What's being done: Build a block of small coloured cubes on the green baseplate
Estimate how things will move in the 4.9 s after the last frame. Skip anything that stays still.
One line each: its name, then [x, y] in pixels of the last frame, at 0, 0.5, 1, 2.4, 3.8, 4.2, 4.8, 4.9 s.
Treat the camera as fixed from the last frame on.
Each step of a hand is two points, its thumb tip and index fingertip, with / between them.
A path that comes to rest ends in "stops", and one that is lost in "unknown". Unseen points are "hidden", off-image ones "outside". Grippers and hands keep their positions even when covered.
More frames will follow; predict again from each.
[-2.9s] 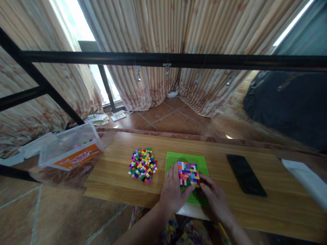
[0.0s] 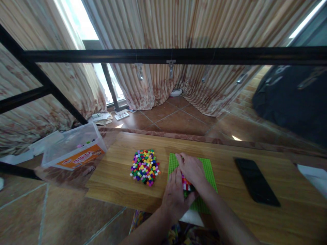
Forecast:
left hand: [194, 192]/[183, 169] [191, 191]/[183, 171] [196, 192]/[181, 167] [189, 188]/[180, 168] [189, 185]/[180, 167] [188, 186]/[180, 167] [190, 187]/[181, 167] [191, 187]/[180, 167]
right hand: [177, 155]/[179, 161] [173, 159]/[172, 163] [199, 172]/[198, 164] [239, 174]/[262, 177] [257, 181]/[261, 177] [260, 181]/[261, 174] [300, 196]/[294, 193] [290, 200]/[287, 197]

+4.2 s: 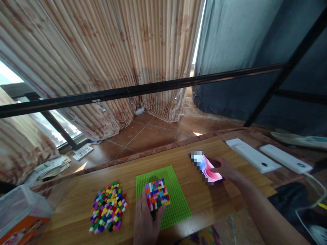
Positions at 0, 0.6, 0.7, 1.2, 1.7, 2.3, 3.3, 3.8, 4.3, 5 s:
left hand: [158, 205]/[145, 189] [160, 205]/[146, 190] [161, 206]/[146, 190] [161, 208]/[146, 190] [163, 209]/[147, 190] stops
right hand: [211, 167]/[210, 160] [229, 167]/[229, 166] [225, 174]/[225, 171] [175, 181]/[173, 180] [169, 188]/[168, 188] [170, 197]/[175, 204] [169, 196]/[175, 205] [169, 198]/[175, 206] [170, 197]/[176, 206] [169, 193]/[176, 205]

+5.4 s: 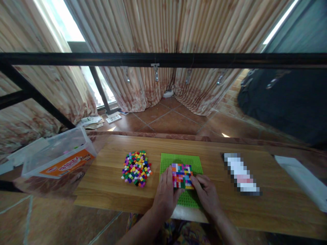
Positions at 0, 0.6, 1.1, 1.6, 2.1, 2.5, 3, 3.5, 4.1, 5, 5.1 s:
left hand: [181, 189]/[171, 168] [177, 187]/[174, 171] [174, 187]/[173, 171] [173, 187]/[174, 171] [137, 191]/[143, 187] [134, 186]/[140, 180] [133, 181]/[136, 177] [139, 180]/[137, 179] [140, 185]/[141, 180] [141, 182]/[142, 183] [142, 181]/[142, 182]

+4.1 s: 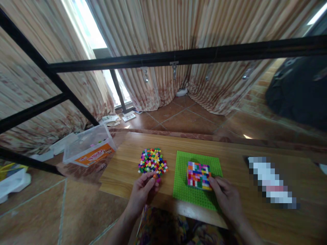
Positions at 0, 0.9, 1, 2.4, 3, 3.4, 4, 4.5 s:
left hand: [157, 179]/[156, 176] [157, 177]/[157, 178] [157, 176]/[158, 178] [154, 177]/[154, 173] [153, 177]/[153, 179] [155, 178]/[156, 183] [154, 176]/[155, 175] [155, 178]/[153, 177]

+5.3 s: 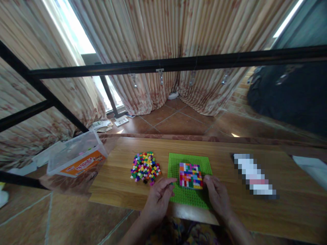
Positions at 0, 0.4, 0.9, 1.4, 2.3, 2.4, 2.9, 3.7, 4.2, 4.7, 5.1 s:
small green cube: [172, 184] [189, 185] hidden hidden hidden hidden hidden hidden hidden hidden hidden
left hand: [172, 186]/[177, 182] [190, 188]/[194, 184] [196, 185]/[200, 182] [195, 185]/[199, 185] [195, 186]/[198, 184] [196, 185]/[198, 184] [195, 184]/[200, 186] [196, 183]/[199, 188] [196, 186]/[198, 187] [191, 185]/[194, 185] [134, 179]/[137, 178]
right hand: [206, 177]/[206, 191] [204, 176]/[202, 188] [203, 177]/[201, 188] [203, 177]/[202, 189] [201, 182]/[204, 191] [201, 182]/[204, 190] [201, 183]/[205, 190] [200, 183]/[204, 191] [199, 185]/[204, 191] stops

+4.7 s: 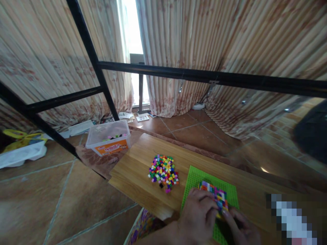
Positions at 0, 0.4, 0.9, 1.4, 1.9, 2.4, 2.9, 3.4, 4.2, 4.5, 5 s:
small white cube: hidden hidden hidden [154, 170] [172, 181] [193, 194] [220, 210] hidden hidden hidden hidden
left hand: [215, 210]/[220, 211] [152, 178]/[156, 177] [150, 176]/[152, 177] [158, 178]/[160, 176] [212, 212]/[216, 213] [219, 209]/[222, 211] [217, 208]/[218, 213] [217, 209]/[220, 213] [216, 210]/[220, 214] [217, 212]/[222, 210] [221, 231]/[224, 209]
right hand: [222, 212]/[228, 225] [219, 211]/[231, 228] [223, 210]/[229, 226] [228, 209]/[228, 223] [228, 208]/[226, 222] [226, 208]/[228, 223] [224, 210]/[230, 225] [221, 211]/[228, 223] [230, 210]/[231, 225] [231, 209]/[231, 225] [233, 210]/[229, 224]

